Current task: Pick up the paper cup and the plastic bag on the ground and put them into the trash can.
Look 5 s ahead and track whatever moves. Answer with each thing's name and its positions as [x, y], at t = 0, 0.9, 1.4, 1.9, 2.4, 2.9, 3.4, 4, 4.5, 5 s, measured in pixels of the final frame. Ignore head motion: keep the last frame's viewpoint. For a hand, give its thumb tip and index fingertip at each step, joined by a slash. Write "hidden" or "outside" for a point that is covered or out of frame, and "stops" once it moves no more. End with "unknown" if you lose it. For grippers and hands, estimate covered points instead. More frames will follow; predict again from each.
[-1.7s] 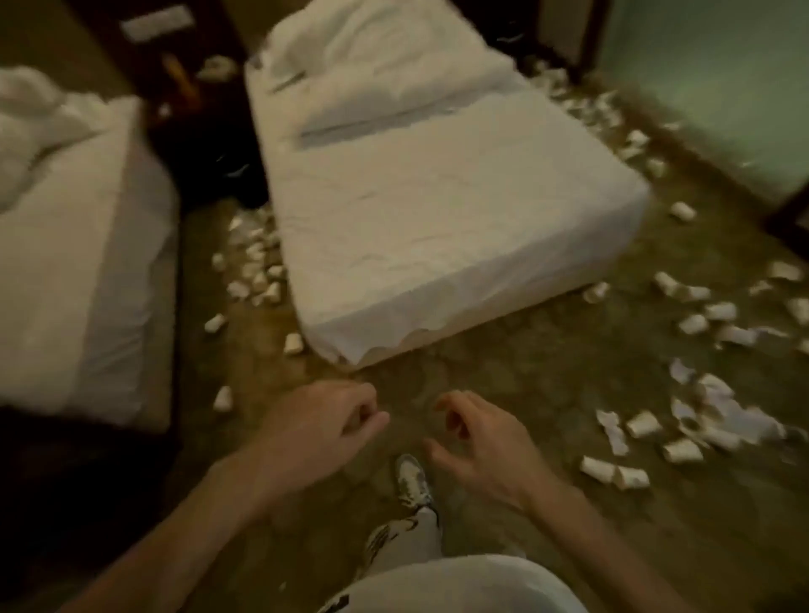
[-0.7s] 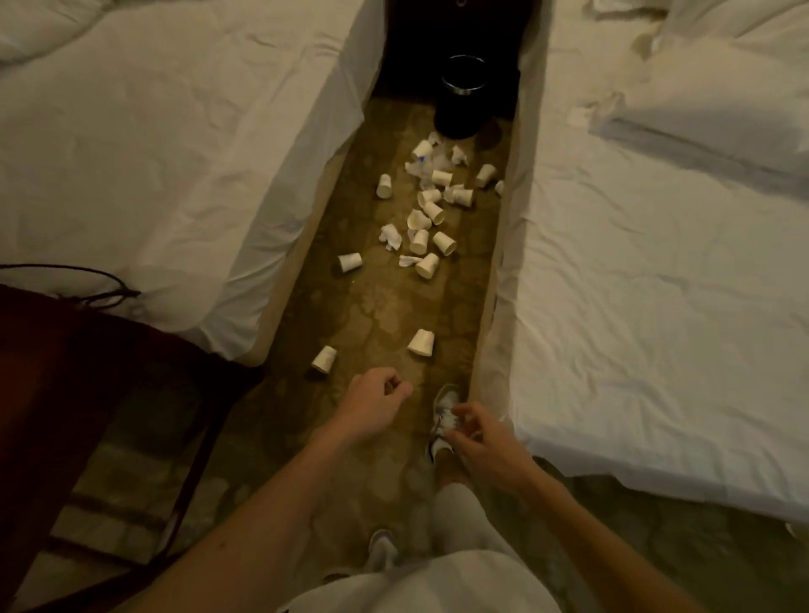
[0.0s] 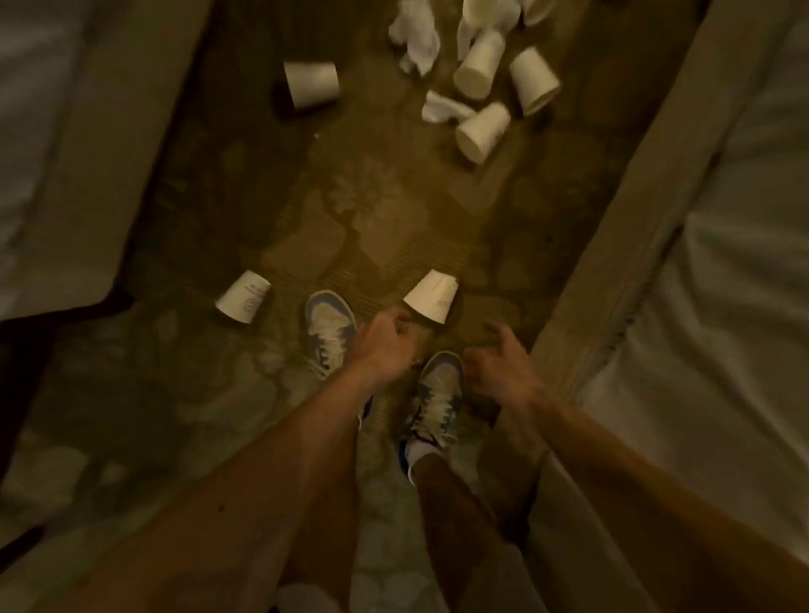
white paper cup with torn base: [432, 296] [409, 293] [386, 306] [372, 218] [395, 124] [445, 138] [462, 117] outside hidden outside
paper cup with blue slogan: [244, 297] [244, 297] [258, 299] [305, 208] [377, 75] [429, 102] [459, 80] outside hidden outside
plain white paper cup: [482, 133] [482, 133] [482, 133] [482, 133] [482, 133] [486, 127] [487, 122] outside outside outside
left hand: [415, 323]/[410, 316] [388, 310]/[395, 308] [274, 314]/[245, 291] [308, 183]/[322, 218] [377, 35]/[403, 101] [431, 80]/[440, 112] [474, 56]/[466, 86] outside unknown
right hand: [465, 355]/[483, 323] [390, 291]/[407, 282] [372, 300]/[378, 296] [355, 186]/[379, 206] [416, 78]/[409, 129] [461, 109]/[493, 132] [475, 102]/[495, 122] outside unknown

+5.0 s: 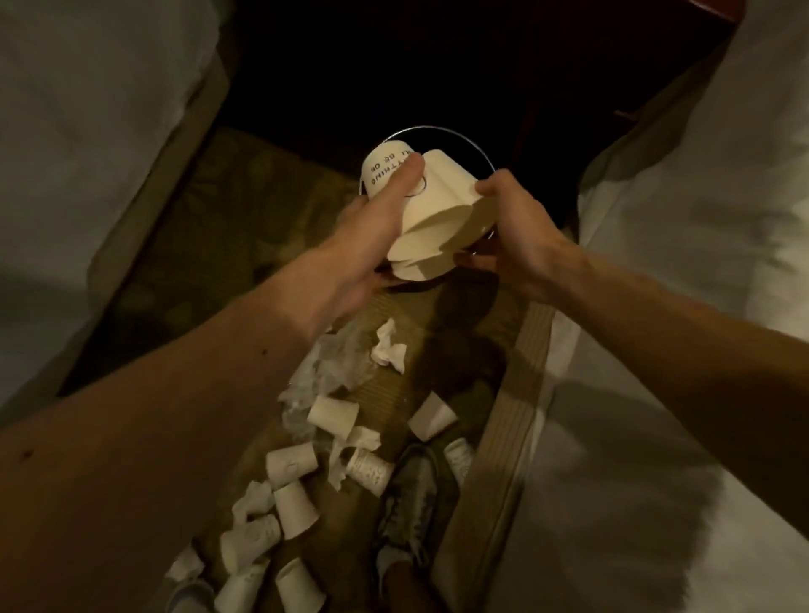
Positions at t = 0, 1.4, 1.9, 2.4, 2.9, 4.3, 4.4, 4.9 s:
paper cup with smiley face: [459, 460] [459, 460] [409, 453] [367, 472] [351, 486] [276, 500] [277, 503] [204, 564]
paper cup with small doodle: [432, 416] [432, 416] [432, 416] [427, 427] [422, 438] [324, 409] [321, 408] [286, 476]
paper cup with cloud drawing: [332, 416] [332, 416] [332, 416] [332, 416] [332, 416] [292, 433] [291, 437] [237, 455]

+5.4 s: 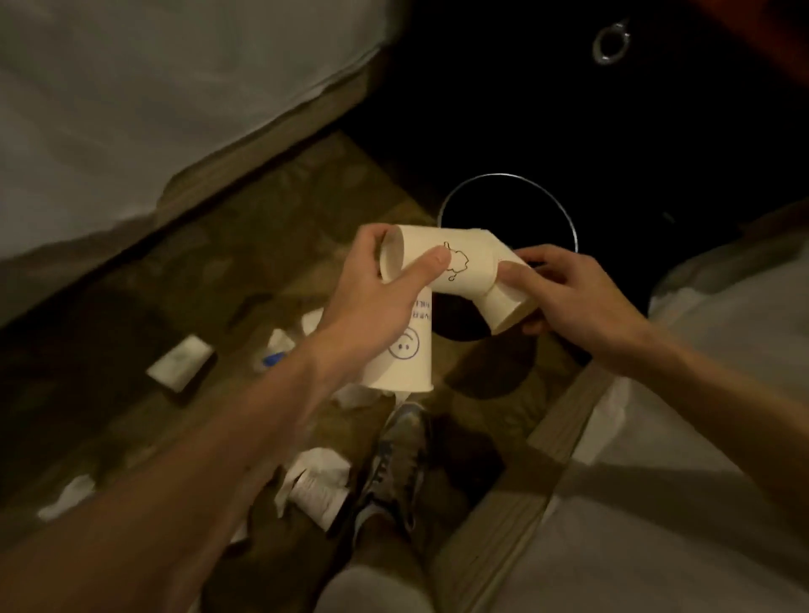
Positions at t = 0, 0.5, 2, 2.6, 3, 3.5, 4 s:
paper cup with smiley face: [402, 341] [470, 263] hidden hidden hidden hidden hidden
paper cup with cloud drawing: [440, 260] [507, 206] hidden hidden hidden hidden hidden
clear plastic bag with blue patch: hidden hidden [298, 380] [81, 469] [92, 418] [231, 416] [353, 456]
left hand: [442, 243]/[412, 232] [536, 195]/[507, 176] [268, 362]/[284, 370] outside/[15, 436] outside/[10, 414] [70, 402]/[115, 366] [290, 505]/[306, 513]
right hand: [503, 264]/[506, 249] [530, 241]/[549, 229] [283, 358]/[270, 393] [116, 385]/[107, 451] [47, 332]/outside [151, 370]/[175, 413] [314, 442]/[335, 447]

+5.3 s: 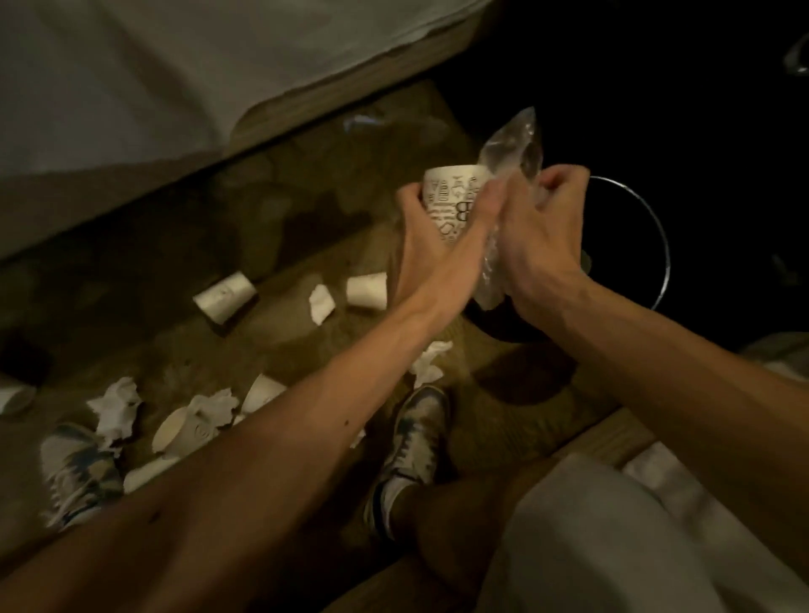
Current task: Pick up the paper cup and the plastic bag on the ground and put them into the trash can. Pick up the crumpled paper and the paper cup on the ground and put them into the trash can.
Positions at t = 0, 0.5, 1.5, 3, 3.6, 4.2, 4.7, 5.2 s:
clear plastic bag with blue patch: [508, 190] [578, 284] [589, 273] stops
paper cup covered in black lettering: [455, 202] [560, 241] [529, 262] hidden hidden hidden hidden hidden
twisted crumpled white paper: [430, 361] [430, 361] [430, 361] [351, 359] [346, 306] [345, 336] [421, 265] hidden
small crumpled paper ball: [426, 283] [426, 283] [426, 283] [425, 278] hidden hidden [521, 270] [616, 249]
small white paper wad: [321, 303] [321, 303] [321, 303] [321, 303] [317, 294] [339, 298] [400, 200] [574, 204]
paper cup with cloud drawing: [368, 291] [368, 291] [368, 291] [368, 291] [371, 285] [361, 282] [466, 210] [629, 223]
left hand: [495, 182]/[439, 185] [581, 257]/[547, 226] [447, 341]/[444, 343] [342, 344]/[346, 338] [336, 287]/[345, 292] [329, 289]/[335, 294] [449, 192]/[429, 197] [629, 217]/[587, 193]
right hand: [520, 169]/[531, 180] [593, 257]/[573, 269] [477, 360]/[467, 352] [409, 290]/[412, 287] [372, 283]/[384, 277] [361, 280]/[374, 274] [505, 181]/[492, 206] [631, 237]/[633, 241]

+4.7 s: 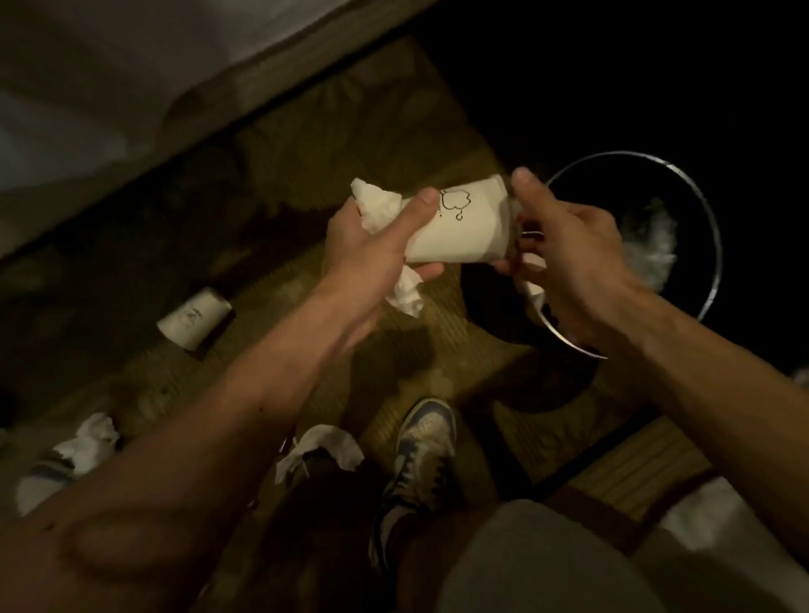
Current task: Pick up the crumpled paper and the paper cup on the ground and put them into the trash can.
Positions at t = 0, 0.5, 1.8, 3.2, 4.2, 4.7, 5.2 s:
small crumpled paper ball: [533, 291] [652, 250] hidden hidden hidden hidden hidden
small white paper wad: [375, 205] [603, 193] hidden hidden hidden hidden hidden
paper cup with cloud drawing: [458, 221] [679, 223] [398, 394] hidden hidden hidden hidden
paper cup with cloud drawing: [253, 427] [253, 427] [253, 427] [253, 427] [224, 371] [269, 371] [212, 283]
long curved crumpled tissue: [322, 445] [322, 445] [322, 445] [331, 410] [261, 389] [237, 360] [228, 346]
left hand: [434, 198]/[411, 202] [678, 213]/[618, 179] [115, 549]/[128, 530] [291, 444]/[288, 444] [180, 401]/[215, 402] [161, 351]/[166, 350] [157, 323]/[177, 328]
right hand: [509, 179]/[492, 211] [679, 238]/[681, 242] [143, 503]/[139, 507] [303, 372]/[306, 382] [201, 361]/[196, 405] [245, 410]/[272, 357] [187, 272]/[201, 290]

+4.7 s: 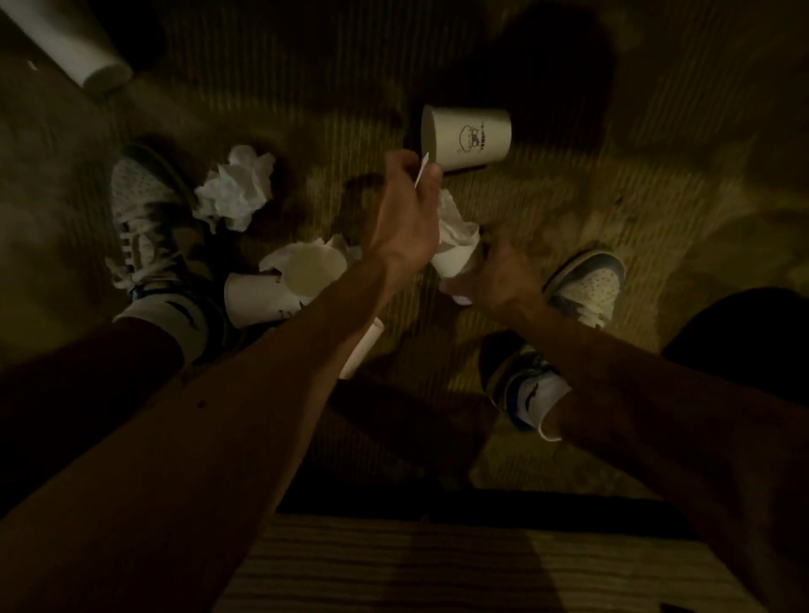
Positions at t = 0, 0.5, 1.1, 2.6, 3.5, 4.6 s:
paper cup with cloud drawing: [456, 250] [539, 105] [600, 121] outside outside hidden
paper cup with cartoon face: [466, 137] [450, 133] [429, 114] outside outside hidden
long curved crumpled tissue: [450, 221] [448, 187] [389, 76] outside hidden hidden
left hand: [429, 164]/[416, 157] [442, 119]/[432, 133] [418, 85]/[409, 83] outside outside [373, 335]/[347, 315]
right hand: [433, 287]/[477, 243] [538, 87]/[509, 117] [516, 4]/[477, 118] outside outside [365, 297]/[352, 261]

